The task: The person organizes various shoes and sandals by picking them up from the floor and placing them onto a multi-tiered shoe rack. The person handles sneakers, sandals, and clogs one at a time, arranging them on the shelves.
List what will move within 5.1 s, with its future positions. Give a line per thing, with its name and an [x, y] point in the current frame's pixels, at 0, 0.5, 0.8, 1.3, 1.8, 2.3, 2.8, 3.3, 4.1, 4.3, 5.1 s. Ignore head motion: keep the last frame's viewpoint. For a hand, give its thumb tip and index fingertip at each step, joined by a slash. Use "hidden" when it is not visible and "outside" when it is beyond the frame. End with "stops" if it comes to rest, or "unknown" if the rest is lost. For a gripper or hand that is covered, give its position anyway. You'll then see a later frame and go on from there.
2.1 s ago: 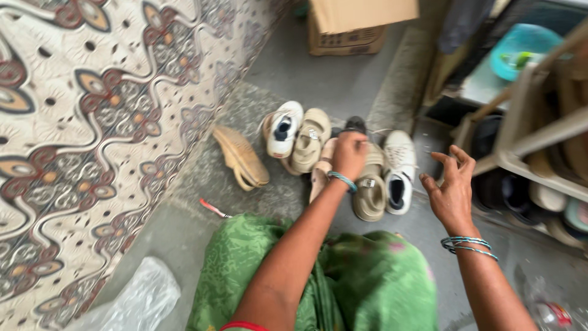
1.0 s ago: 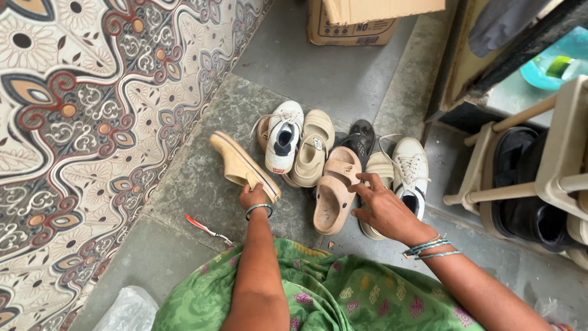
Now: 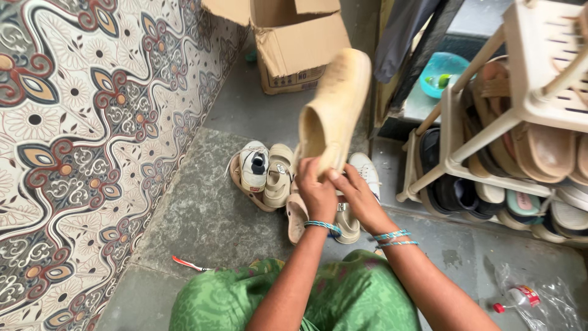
yellow clog: [333, 112] [457, 134] outside [578, 163] outside outside outside outside outside outside outside
left hand: [330, 171]/[325, 160] [418, 206]/[422, 186] [458, 210]/[454, 178] [486, 215]/[468, 183] [497, 225]/[485, 187] outside/[564, 191] outside/[567, 126] [558, 156]/[544, 108] [575, 85]/outside [581, 75]/outside [569, 98]/outside
right hand: [336, 176]/[330, 170] [420, 176]/[413, 183] [488, 186]/[479, 178] [538, 223]/[547, 189] [521, 241]/[543, 211] outside outside outside outside outside outside

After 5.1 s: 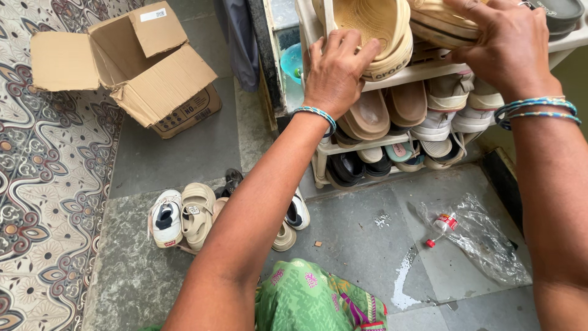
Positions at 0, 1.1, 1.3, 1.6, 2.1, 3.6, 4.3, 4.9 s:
yellow clog: [361, 18] [366, 26] [365, 27] [364, 32] [370, 42] stops
yellow clog: [446, 18] [437, 19] [442, 21] [442, 27] [449, 30] stops
white sneaker with navy trim: [297, 210] [297, 210] [297, 210] [297, 210] [297, 210] [297, 210] [297, 198] [332, 232]
left hand: [358, 70]/[375, 46] [364, 64]/[377, 57] [359, 72]/[379, 57] [361, 74]/[382, 37] [341, 129]/[367, 85] [208, 234]/[200, 214] [174, 237]/[167, 230] [230, 224]/[225, 205]
right hand: [447, 61]/[449, 14] [431, 73]/[422, 25] [429, 72]/[423, 28] [414, 84]/[422, 35] [384, 96]/[390, 63] [279, 213]/[286, 211] [320, 233]/[317, 228] [350, 233]/[352, 221]

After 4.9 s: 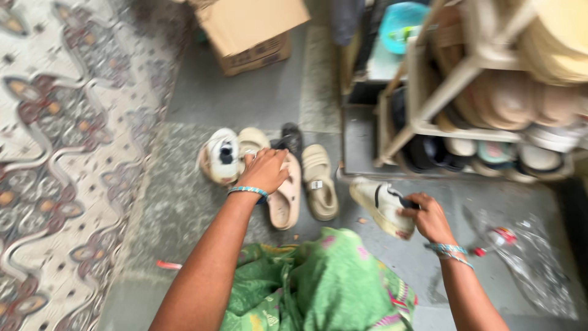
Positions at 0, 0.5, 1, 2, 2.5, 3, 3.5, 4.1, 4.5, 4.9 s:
white sneaker with navy trim: [382, 207] [583, 278] outside outside outside stops
white sneaker with navy trim: [222, 155] [222, 155] [222, 155] [222, 155] [222, 155] [222, 155] [222, 155] [212, 154] [217, 162] [244, 195]
left hand: [286, 171]/[284, 151] [415, 215]/[429, 187] [490, 231]/[524, 189] [558, 197]/outside [450, 188]/[473, 143] [279, 147]/[271, 123] [242, 143]/[229, 124] [197, 155]/[182, 139] [201, 160]/[185, 144] [225, 168]/[214, 149]
right hand: [400, 213]/[404, 203] outside outside outside outside [414, 149]/[414, 125] [313, 167]/[303, 156] [230, 190]/[220, 165] [234, 202]/[231, 181] [263, 225]/[257, 208]

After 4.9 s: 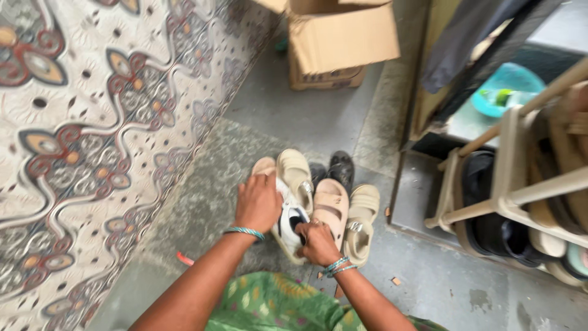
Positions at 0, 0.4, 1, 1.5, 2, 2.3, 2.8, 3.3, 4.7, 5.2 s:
white sneaker with navy trim: [289, 219] [306, 216] [408, 173] outside hidden outside outside outside stops
left hand: [283, 191]/[276, 168] [389, 185]/[385, 159] [345, 254]/[342, 232] outside outside outside outside [506, 249]/[524, 197] [367, 180]/[361, 171] [293, 203]/[289, 198]
right hand: [299, 255]/[298, 235] [334, 224]/[332, 205] [418, 205]/[424, 176] outside outside outside outside outside [392, 202]/[388, 190] [385, 205]/[383, 199]

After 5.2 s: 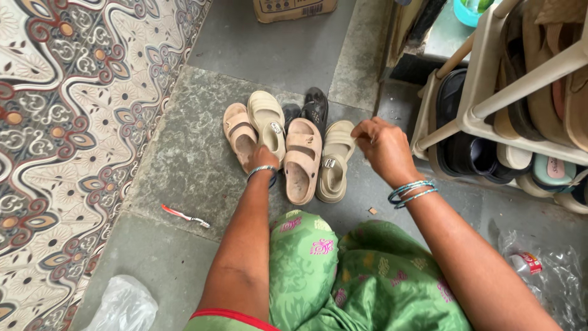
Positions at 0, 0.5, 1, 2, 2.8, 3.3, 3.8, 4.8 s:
pink two-strap sandal: [302, 160] [302, 160] [308, 157] [412, 130] outside stops
beige buckled platform sandal: [335, 161] [335, 161] [335, 161] [335, 161] [341, 161] [371, 149] [424, 97] hidden
left hand: [273, 153]/[269, 149] [294, 160]/[293, 155] [303, 170]/[303, 160] [343, 144]/[343, 137] [328, 191]/[329, 186] [355, 161]/[349, 161] [388, 145]/[377, 126] outside
right hand: [359, 142]/[357, 134] [365, 144]/[372, 145] [373, 161]/[370, 148] [387, 170]/[400, 145] [391, 173]/[391, 149] [382, 176]/[393, 141] [376, 179]/[424, 105] outside

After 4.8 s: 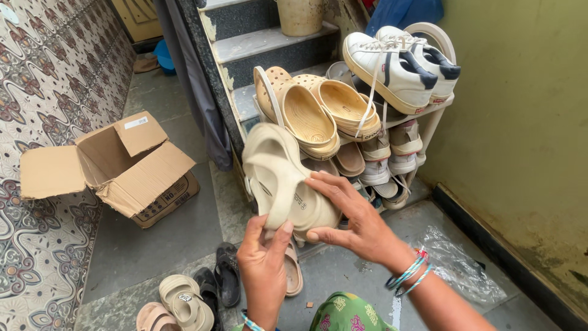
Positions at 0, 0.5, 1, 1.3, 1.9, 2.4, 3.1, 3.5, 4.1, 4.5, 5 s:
beige buckled platform sandal: [287, 182] [292, 163] [313, 161] [320, 162] [333, 180] [359, 105] [323, 77] [327, 82] [306, 90] [302, 88] [298, 96]
left hand: [290, 226]/[283, 218] [291, 223]/[279, 210] [310, 218]/[299, 201] [319, 217]/[309, 206] [348, 232]/[345, 210] [347, 221]/[331, 184] [307, 232]/[297, 212] stops
right hand: [311, 239]/[309, 180] [368, 128]/[358, 110] [440, 57]/[464, 29] [356, 217]/[353, 136] [358, 257]/[356, 205] [359, 175]/[381, 128] [330, 136]/[337, 91] [324, 131]/[349, 89] [304, 132]/[327, 92] [299, 122]/[318, 86] [305, 130]/[313, 91]

